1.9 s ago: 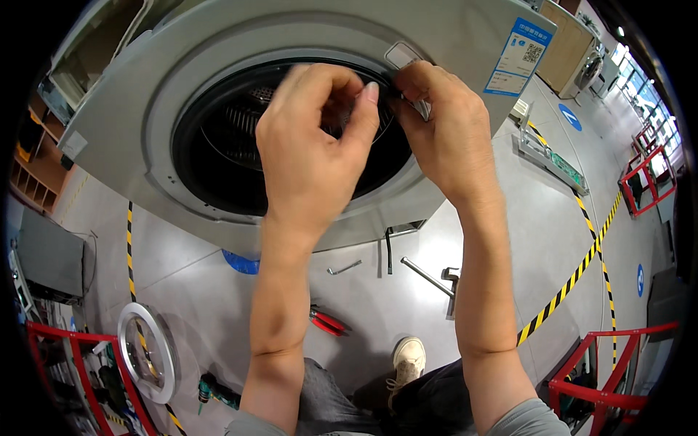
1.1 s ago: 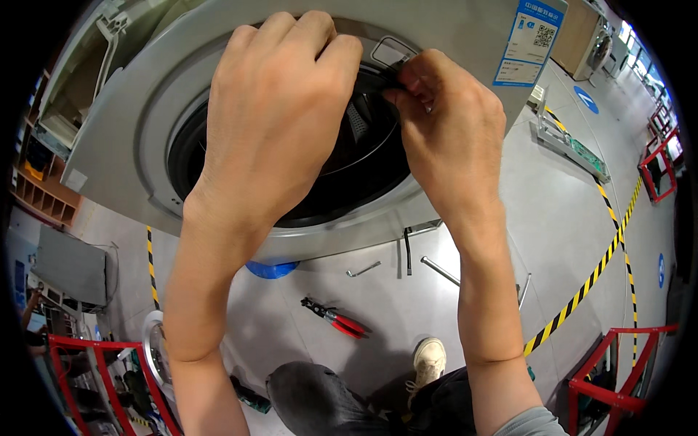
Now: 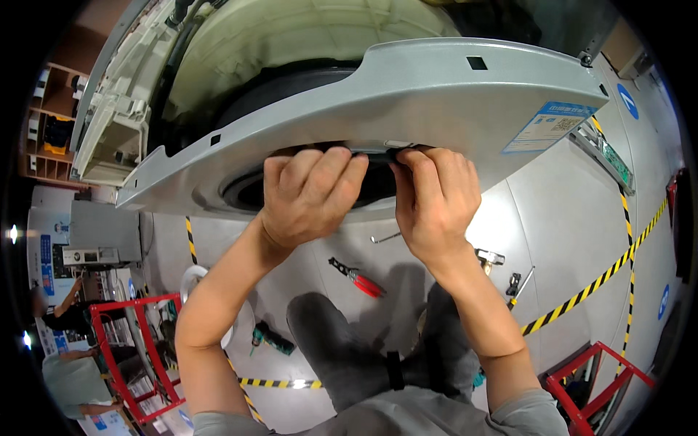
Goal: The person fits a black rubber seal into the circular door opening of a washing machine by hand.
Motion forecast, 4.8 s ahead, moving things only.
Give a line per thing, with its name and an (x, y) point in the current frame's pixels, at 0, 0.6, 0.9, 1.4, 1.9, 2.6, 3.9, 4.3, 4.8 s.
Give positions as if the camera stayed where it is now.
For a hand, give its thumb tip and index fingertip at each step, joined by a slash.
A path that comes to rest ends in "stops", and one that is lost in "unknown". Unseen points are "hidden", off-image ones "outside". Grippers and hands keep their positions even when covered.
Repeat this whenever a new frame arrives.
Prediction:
black rubber door seal: (327, 181) (335, 187) (335, 185) (331, 188) (328, 187) (319, 187) (301, 188) stops
left hand: (349, 171)/(359, 157) (338, 178)/(337, 164) (341, 175)/(339, 165) (330, 167)/(323, 153) (327, 160)/(317, 152) (310, 163)/(300, 153) (291, 164)/(275, 160) stops
right hand: (399, 167)/(407, 157) (398, 171)/(404, 157) (375, 170)/(379, 153) (381, 160)/(384, 151) (378, 156)/(380, 146) (360, 164)/(358, 150) (331, 156)/(323, 151) (332, 152)/(324, 150) (325, 157)/(316, 149)

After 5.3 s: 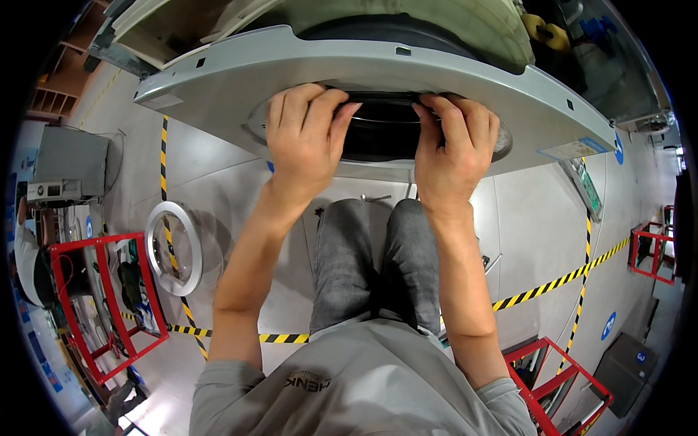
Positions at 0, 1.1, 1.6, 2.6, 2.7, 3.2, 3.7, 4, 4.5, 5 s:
black rubber door seal: (382, 125) (379, 123) (385, 124) (383, 122) (383, 123) (389, 129) (407, 131) (415, 132) (407, 130) (390, 128)
left hand: (352, 105)/(342, 92) (370, 99)/(356, 95) (376, 112)/(377, 98) (381, 106)/(374, 95) (380, 108)/(374, 97) (377, 114)/(377, 98) (383, 114)/(379, 97) (378, 112)/(371, 95) (402, 143)/(391, 121) (449, 121)/(451, 118)
right hand: (418, 107)/(426, 100) (425, 106)/(431, 102) (424, 110)/(429, 106) (413, 106)/(421, 99) (411, 108)/(419, 99) (466, 143)/(474, 127) (457, 143)/(471, 126) (464, 147)/(480, 139) (469, 137)/(478, 131) (472, 140)/(478, 130)

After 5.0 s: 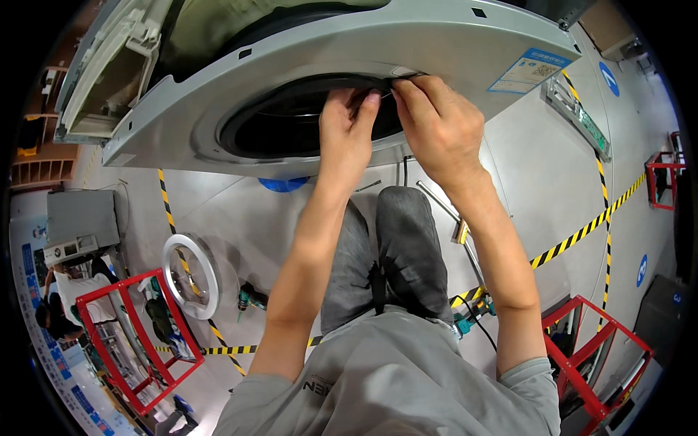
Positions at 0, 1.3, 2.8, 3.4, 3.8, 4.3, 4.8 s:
black rubber door seal: (311, 116) (318, 114) (326, 116) (319, 116) (322, 117) (324, 117) (317, 112)
left hand: (374, 88)/(380, 83) (390, 88)/(389, 90) (400, 90)/(395, 93) (403, 95)/(400, 93) (408, 105)/(404, 105) (415, 100)/(407, 97) (323, 124)/(313, 116)
right hand: (402, 98)/(402, 85) (414, 95)/(417, 89) (428, 106)/(431, 101) (419, 107)/(425, 104) (420, 106)/(431, 103) (429, 115)/(437, 109) (409, 94)/(418, 85)

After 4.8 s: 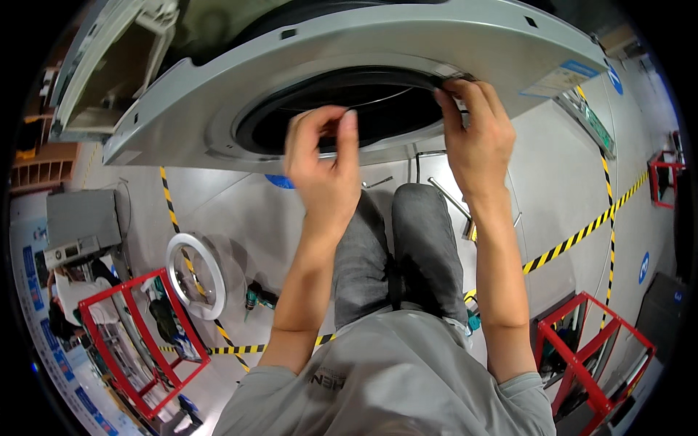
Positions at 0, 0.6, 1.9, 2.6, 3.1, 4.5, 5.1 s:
black rubber door seal: (344, 107) (317, 116) (315, 115) (327, 116) (329, 114) (326, 114) (312, 120)
left hand: (351, 120)/(340, 111) (299, 101)/(283, 93) (299, 91)/(289, 87) (296, 106)/(295, 87) (285, 90)/(281, 83) (291, 91)/(288, 81) (297, 90)/(294, 79)
right hand: (441, 92)/(451, 83) (349, 82)/(337, 74) (345, 87)/(336, 76) (328, 80)/(319, 89) (318, 80)/(313, 87) (352, 80)/(339, 65) (348, 84)/(337, 79)

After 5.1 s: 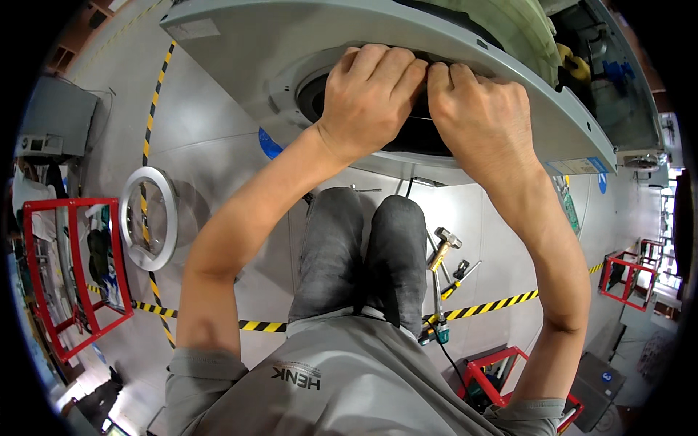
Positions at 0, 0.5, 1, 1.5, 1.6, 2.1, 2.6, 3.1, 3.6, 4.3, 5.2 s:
left hand: (411, 76)/(417, 67) (393, 77)/(392, 68) (370, 84)/(380, 67) (381, 78)/(378, 72) (381, 80)/(378, 74) (381, 92)/(379, 86) (389, 86)/(383, 74) (388, 75)/(379, 68) (392, 71)/(385, 63) (363, 81)/(360, 69) (358, 101)/(344, 92)
right hand: (453, 97)/(451, 90) (458, 86)/(455, 79) (454, 88)/(451, 76) (454, 85)/(452, 77) (453, 85)/(450, 77) (453, 90)/(455, 80) (451, 87)/(454, 81) (449, 84)/(455, 81) (455, 84)/(455, 80) (473, 139)/(493, 112) (485, 141)/(497, 138)

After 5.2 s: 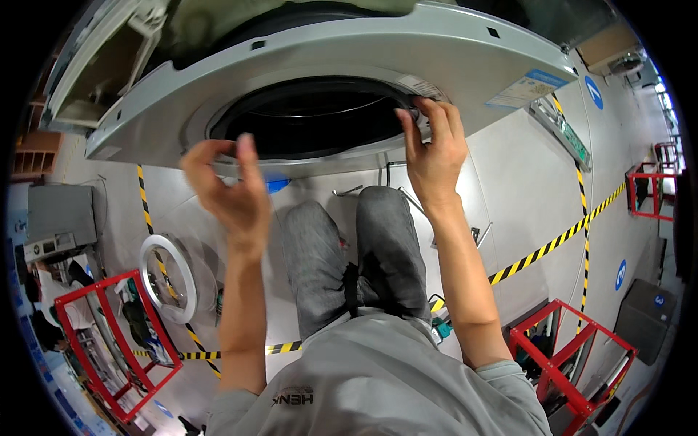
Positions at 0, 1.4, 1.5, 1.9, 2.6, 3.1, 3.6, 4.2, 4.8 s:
black rubber door seal: (314, 118) (320, 118) (322, 118) (320, 119) (328, 114) (321, 106) (319, 107) (309, 110) (313, 109)
left hand: (248, 139)/(230, 139) (394, 100)/(389, 96) (396, 101)/(390, 96) (400, 113)/(390, 106) (413, 113)/(401, 93) (402, 110)/(390, 111) (403, 116)/(398, 105) (401, 129)/(400, 110) (397, 125)/(396, 121)
right hand: (406, 109)/(418, 100) (419, 121)/(428, 116) (419, 118)/(427, 113) (416, 117)/(424, 112) (432, 135)/(435, 130) (435, 124)/(436, 121) (413, 122)/(421, 120) (414, 116)/(425, 115) (424, 112)/(433, 112)

